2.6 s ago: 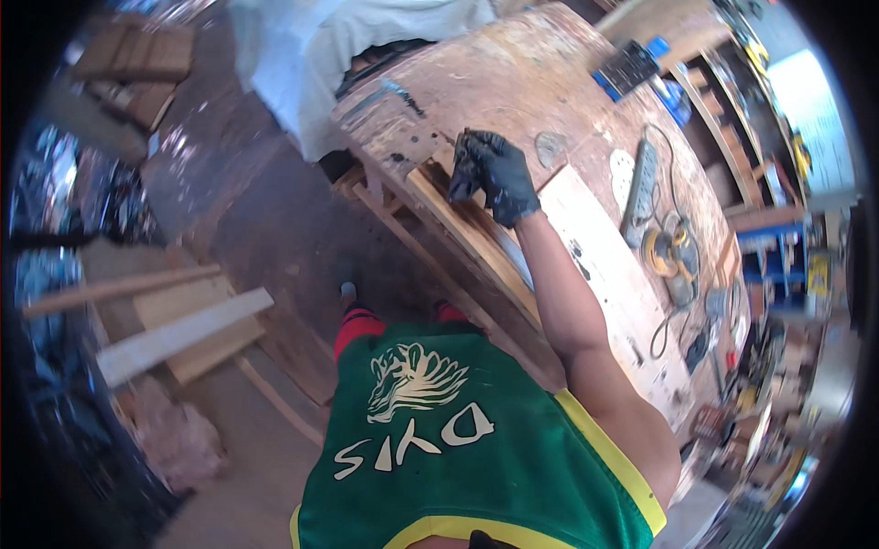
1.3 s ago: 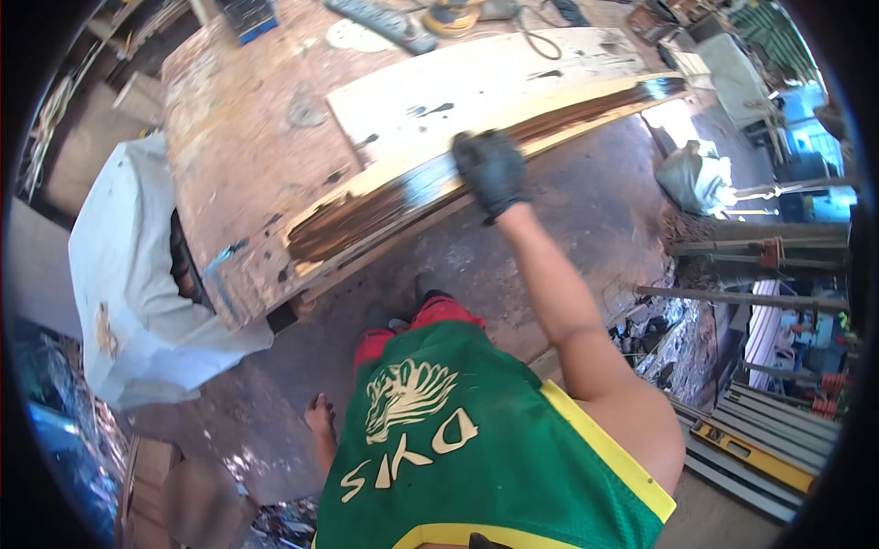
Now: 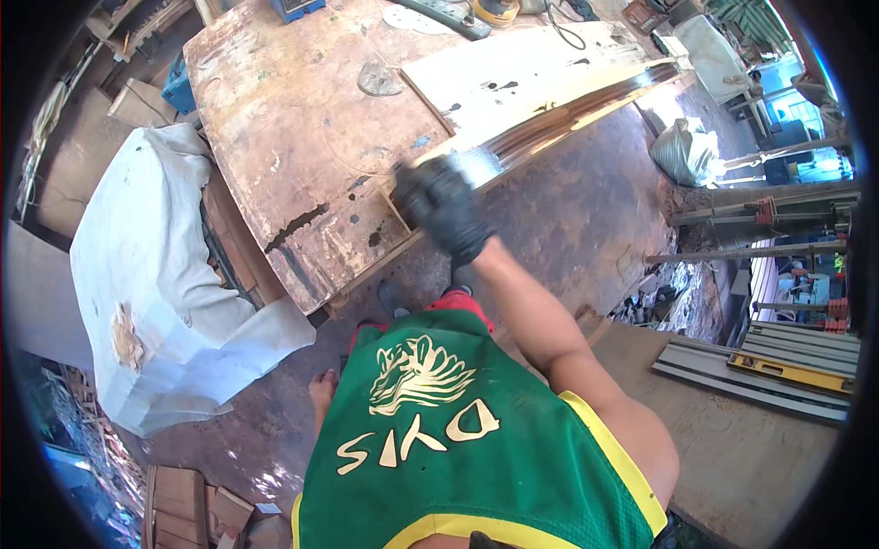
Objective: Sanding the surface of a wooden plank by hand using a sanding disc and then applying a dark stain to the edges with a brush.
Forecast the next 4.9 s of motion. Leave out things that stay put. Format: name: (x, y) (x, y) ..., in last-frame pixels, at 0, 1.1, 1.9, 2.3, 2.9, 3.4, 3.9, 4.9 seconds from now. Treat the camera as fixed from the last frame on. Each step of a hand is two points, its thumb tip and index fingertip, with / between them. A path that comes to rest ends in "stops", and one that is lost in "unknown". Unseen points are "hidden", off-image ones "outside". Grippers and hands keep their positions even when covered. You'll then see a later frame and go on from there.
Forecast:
small stain-soaked rag: (404, 185) (466, 128) (491, 133) (579, 100) (530, 97) (579, 81) (583, 83) (611, 98)
left hand: (332, 370)/(328, 370) (323, 359)/(323, 360) (358, 343)/(355, 346) (397, 348)/(393, 353) (399, 346)/(392, 350) (377, 329)/(372, 331) (378, 328)/(372, 328) (472, 266)/(462, 270)
right hand: (408, 190)/(406, 176) (463, 136)/(465, 131) (495, 148)/(490, 138) (577, 106)/(578, 108) (528, 98)/(528, 98) (578, 74)/(582, 85) (584, 84)/(583, 89) (616, 100)/(612, 91)

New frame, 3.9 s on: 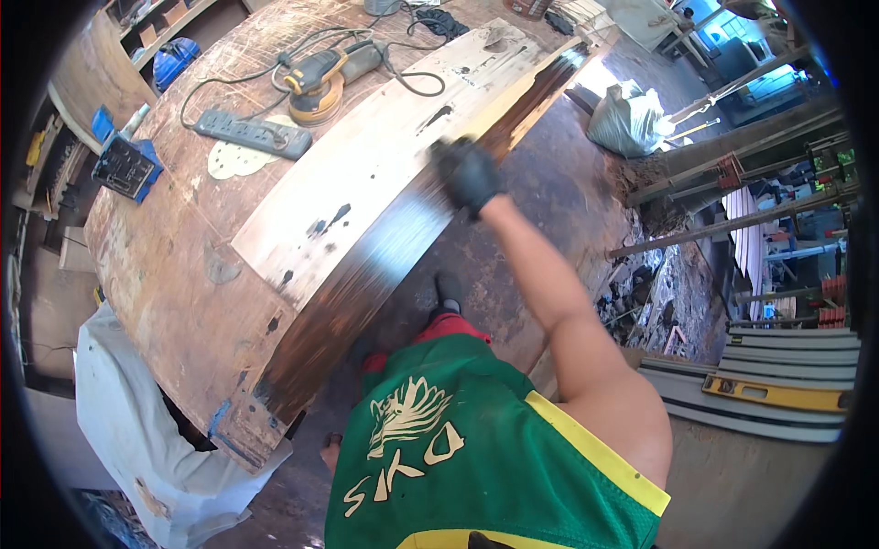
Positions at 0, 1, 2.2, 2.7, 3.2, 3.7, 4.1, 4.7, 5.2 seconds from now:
small stain-soaked rag: (442, 152) (479, 163) (470, 117) (558, 52) (571, 42) (574, 44) (563, 68) (527, 106) (528, 70)
left hand: (337, 435)/(333, 433) (392, 375)/(387, 377) (390, 332)/(388, 337) (465, 286)/(461, 293) (481, 275)/(474, 284) (488, 266)/(481, 276) (493, 255)/(484, 265) (495, 282)/(485, 290) (480, 323)/(471, 327)
right hand: (442, 155)/(445, 158) (489, 160)/(482, 147) (472, 120)/(466, 119) (555, 51)/(552, 53) (570, 37)/(567, 35) (571, 46)/(570, 43) (567, 70)/(562, 67) (535, 108)/(525, 102) (535, 70)/(530, 69)

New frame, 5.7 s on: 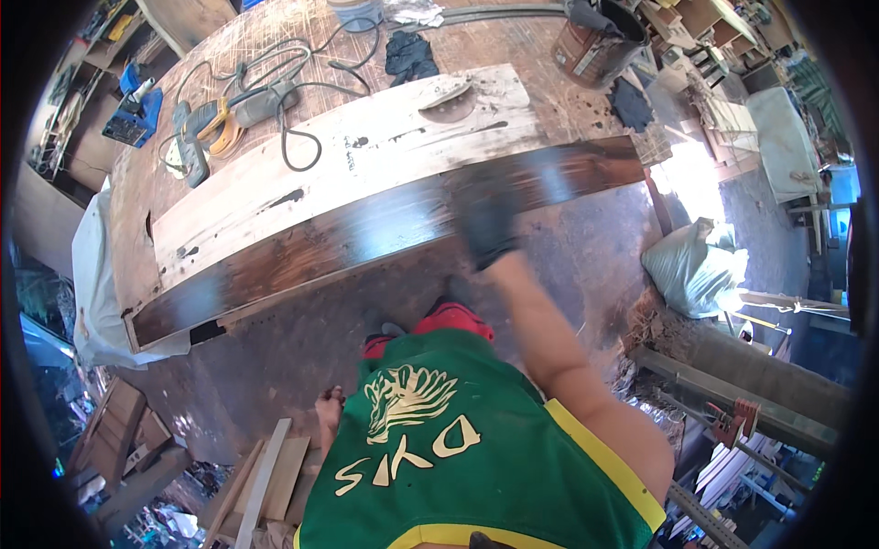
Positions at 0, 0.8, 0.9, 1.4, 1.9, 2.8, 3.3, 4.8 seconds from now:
long wooden plank: (380, 225) (380, 225) (380, 225) (380, 225) (380, 225) (380, 225) (257, 267) (268, 256)
small stain-soaked rag: (464, 185) (264, 261) (221, 277) (127, 356) (149, 303) (130, 328) (192, 328) (139, 327)
left hand: (338, 386)/(336, 386) (335, 441)/(335, 441) (331, 443)/(336, 444) (328, 442)/(333, 443) (244, 431)/(250, 432) (159, 363)/(147, 346) (161, 344)/(142, 309) (143, 328)/(155, 328)
right hand: (466, 192)/(461, 184) (262, 265)/(270, 265) (215, 280)/(229, 280) (133, 360)/(131, 357) (149, 309)/(152, 304) (140, 348)/(126, 329) (195, 337)/(190, 327) (146, 336)/(135, 324)

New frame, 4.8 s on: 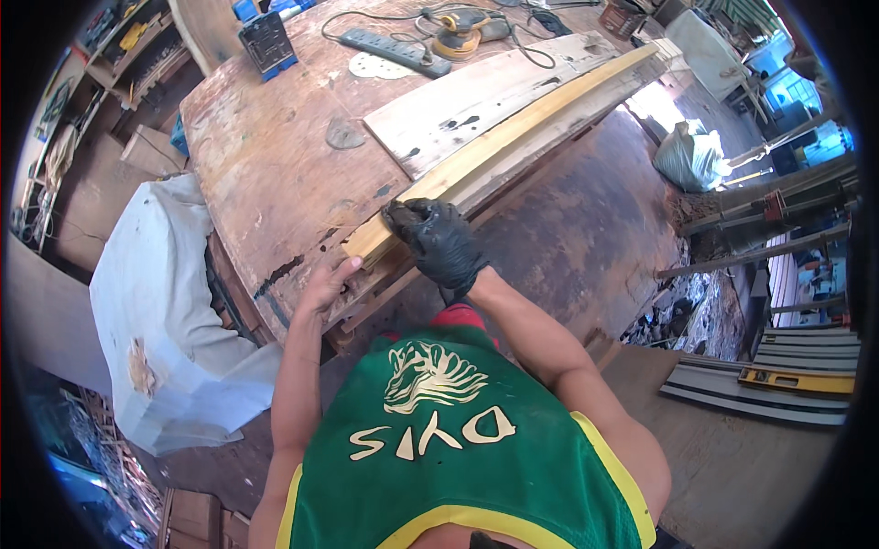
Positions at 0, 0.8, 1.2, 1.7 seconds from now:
small stain-soaked rag: (397, 218) (451, 152) (411, 184) (448, 157)
left hand: (359, 256)/(361, 268) (275, 332)/(274, 323) (265, 318)/(261, 312) (269, 306)/(264, 303)
right hand: (407, 235)/(388, 213) (442, 168)/(439, 160) (417, 197)/(409, 185) (461, 170)/(448, 159)

